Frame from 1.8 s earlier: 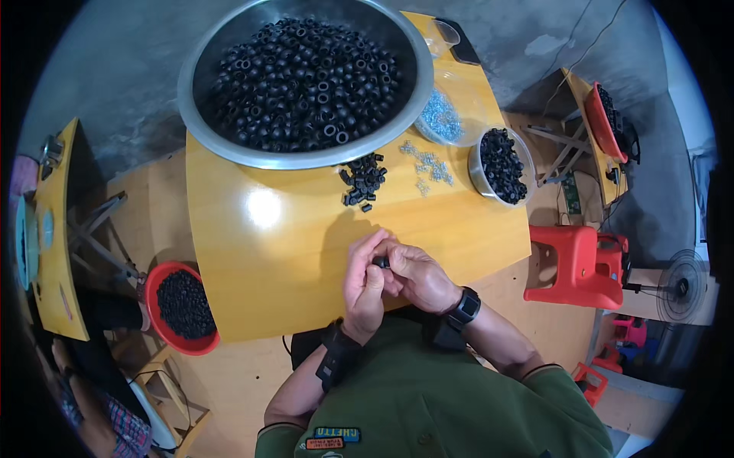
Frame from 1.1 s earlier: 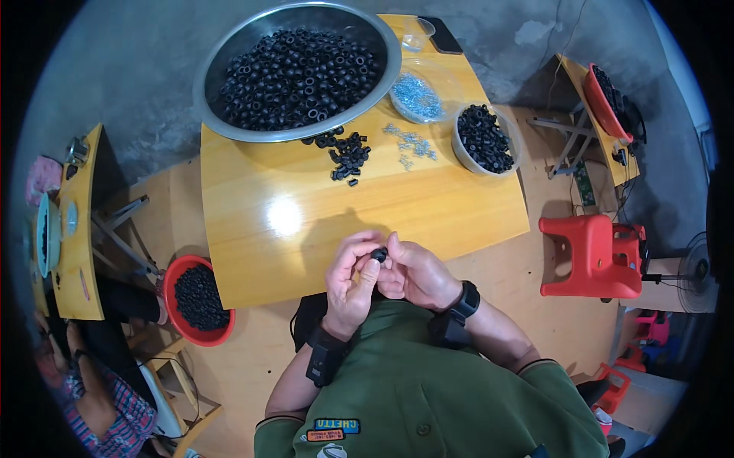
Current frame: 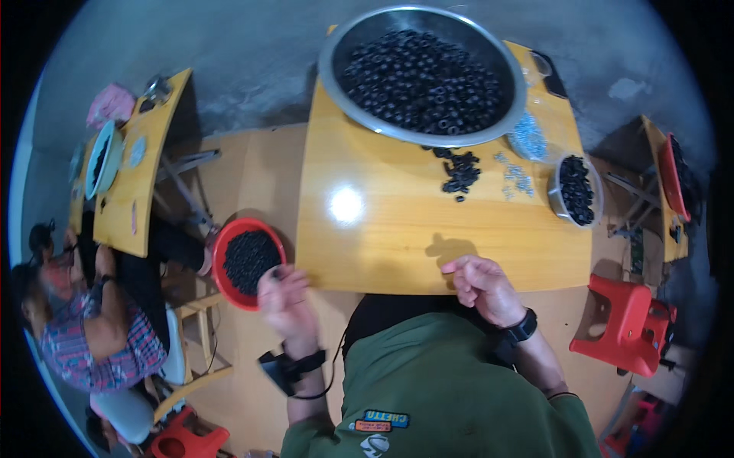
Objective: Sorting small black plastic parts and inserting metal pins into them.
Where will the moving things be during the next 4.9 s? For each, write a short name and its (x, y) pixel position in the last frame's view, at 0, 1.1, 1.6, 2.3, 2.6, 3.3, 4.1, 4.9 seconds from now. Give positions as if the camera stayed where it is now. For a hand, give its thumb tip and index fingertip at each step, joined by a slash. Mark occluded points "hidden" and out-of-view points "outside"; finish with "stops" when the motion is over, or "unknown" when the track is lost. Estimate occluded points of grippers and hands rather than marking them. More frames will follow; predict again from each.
pile of small black plastic plungers: (461, 173) (452, 174) (445, 188) (459, 194) stops
round black plastic shell: hidden hidden hidden hidden hidden (432, 249) (460, 252) (449, 266)
left hand: (272, 284)/(277, 269) (418, 186)/(406, 156) (435, 223)/(435, 182) (426, 229)/(429, 204) (431, 198)/(439, 178) (433, 256)/(434, 242) (461, 256)/(462, 244) (450, 269)/(451, 258)
right hand: (468, 264)/(450, 269) (456, 188)/(463, 158) (450, 213)/(452, 176) (471, 251)/(472, 233) (465, 252)/(467, 243) (501, 210)/(502, 197) (489, 250)/(489, 246) (483, 267)/(483, 254)

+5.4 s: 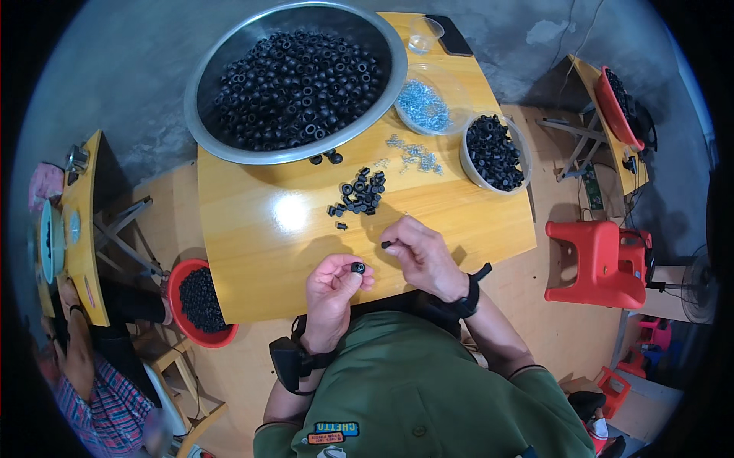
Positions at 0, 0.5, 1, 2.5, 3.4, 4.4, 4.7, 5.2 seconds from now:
round black plastic shell: (358, 268) (377, 278) (383, 281) (393, 297) hidden hidden hidden hidden
small black plastic plunger: (387, 244) (395, 271) (393, 278) (398, 295) hidden hidden hidden hidden
round black plastic shell: hidden hidden hidden hidden hidden (351, 258) (335, 262) (335, 266)
left hand: (359, 272)/(358, 260) (377, 279)/(378, 271) (383, 287)/(383, 276) (393, 293)/(392, 286) (182, 313)/(180, 306) (342, 254)/(347, 239) (332, 264)/(338, 257) (335, 266)/(335, 258)
right hand: (397, 251)/(386, 242) (399, 274)/(394, 266) (397, 279)/(392, 274) (399, 298)/(398, 294) (400, 234)/(405, 217) (367, 256)/(355, 239) (388, 257)/(383, 237) (369, 232)/(362, 221)

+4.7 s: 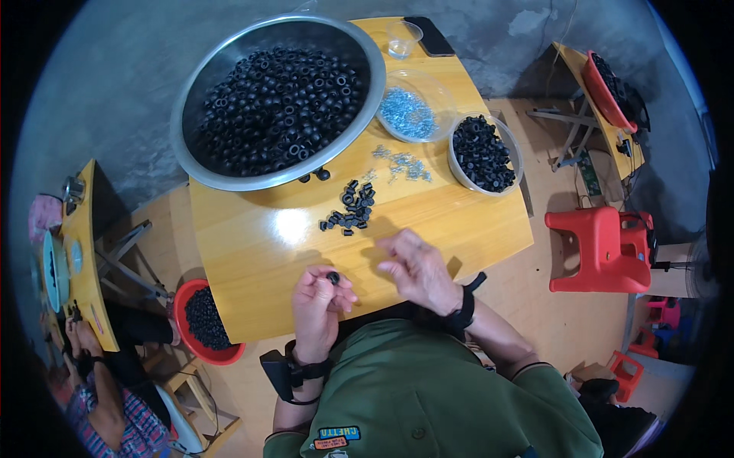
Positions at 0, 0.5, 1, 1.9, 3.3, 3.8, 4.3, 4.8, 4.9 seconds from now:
round black plastic shell: (333, 277) (333, 281) (337, 277) (367, 290) (365, 288) (369, 290) (369, 293) (375, 298) (376, 299)
small black plastic plunger: hidden (352, 240) (352, 238) (352, 238) (377, 282) (378, 289) (376, 295) stops
left hand: (330, 279)/(335, 272) (333, 281)/(333, 273) (337, 281)/(340, 271) (368, 296)/(370, 285) (364, 289)/(366, 281) (370, 292)/(369, 284) (370, 294)/(368, 288) (377, 298)/(374, 295) (380, 298)/(377, 295)
right hand: (385, 269)/(378, 250) (364, 245)/(356, 234) (401, 185)/(398, 181) (377, 293)/(379, 291) (382, 281)/(377, 277) (381, 289)/(377, 285) (387, 293)/(375, 289) (386, 299)/(388, 296) (385, 298)/(385, 299)

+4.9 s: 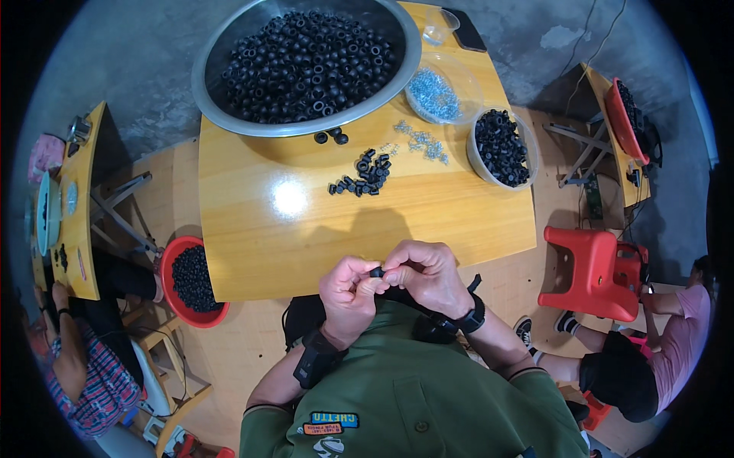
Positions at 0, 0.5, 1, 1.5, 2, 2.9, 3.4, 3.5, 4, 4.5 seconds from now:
round black plastic shell: (376, 273) (377, 274) (378, 268) (233, 281) hidden hidden hidden hidden hidden hidden
left hand: (379, 273)/(377, 268) (377, 272)/(378, 267) (371, 273)/(379, 256) (241, 286)/(232, 272) (215, 255)/(195, 236) (359, 221)/(357, 214) (373, 226)/(375, 211) (379, 224)/(379, 210) (387, 216)/(392, 203) (385, 217)/(385, 210)
right hand: (385, 272)/(386, 273) (385, 274)/(380, 264) (380, 273)/(367, 271) (333, 262)/(321, 255) (382, 205)/(380, 194) (443, 173)/(449, 161) (410, 202)/(413, 195) (408, 204)/(412, 198) (398, 212)/(398, 204) (396, 214)/(394, 201)

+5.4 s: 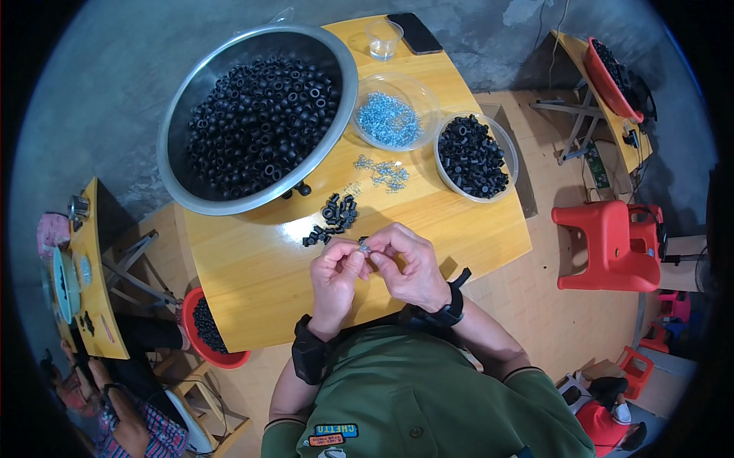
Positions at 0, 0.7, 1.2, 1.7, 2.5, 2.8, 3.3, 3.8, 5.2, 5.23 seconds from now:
tangled clump of metal springs: (365, 250) (370, 256) (372, 253) (370, 249) (389, 222) (387, 210) (384, 221) (371, 243) (374, 249) (374, 249)
left hand: (361, 254)/(366, 255) (369, 262)/(368, 260) (370, 262)/(367, 258) (362, 250)/(368, 254) (361, 243)/(363, 235) (366, 250)/(364, 236) (360, 247)/(363, 237) (369, 246)/(370, 239) (367, 248)/(372, 254) (366, 247)/(372, 254)
right hand: (377, 255)/(370, 247) (386, 259)/(379, 247) (382, 256)/(379, 240) (381, 252)/(372, 245) (403, 231)/(404, 224) (409, 227)/(410, 216) (397, 228)/(395, 217) (378, 245)/(381, 241) (384, 247)/(385, 246) (384, 247)/(385, 245)

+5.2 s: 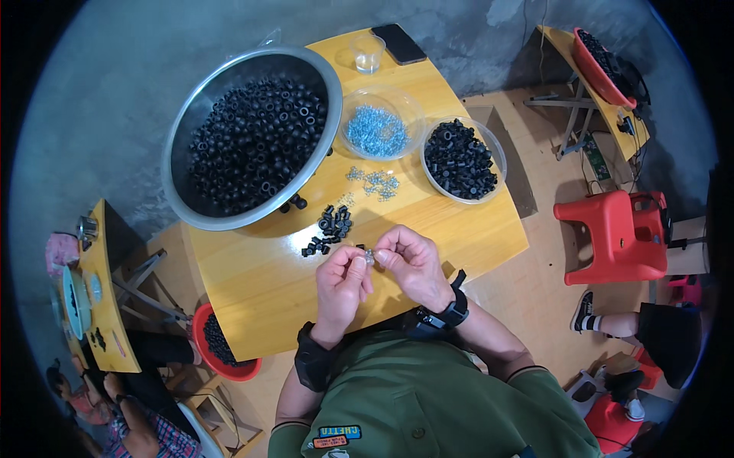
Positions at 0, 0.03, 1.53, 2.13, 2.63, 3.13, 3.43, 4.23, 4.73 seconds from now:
tangled clump of metal springs: (369, 256) (369, 256) (376, 263) (376, 262) (378, 262) (380, 267) (381, 267) stops
left hand: (361, 255)/(367, 261) (361, 255)/(368, 261) (373, 268)/(371, 266) (365, 262)/(377, 273) (366, 262)/(377, 268) (375, 267)/(376, 265) stops
right hand: (378, 254)/(379, 252) (378, 254)/(379, 252) (392, 264)/(395, 262) (391, 264)/(394, 265) (393, 263)/(397, 259) (392, 266)/(395, 260) (392, 265)/(392, 259) (387, 270)/(392, 271) (391, 268)/(402, 274)

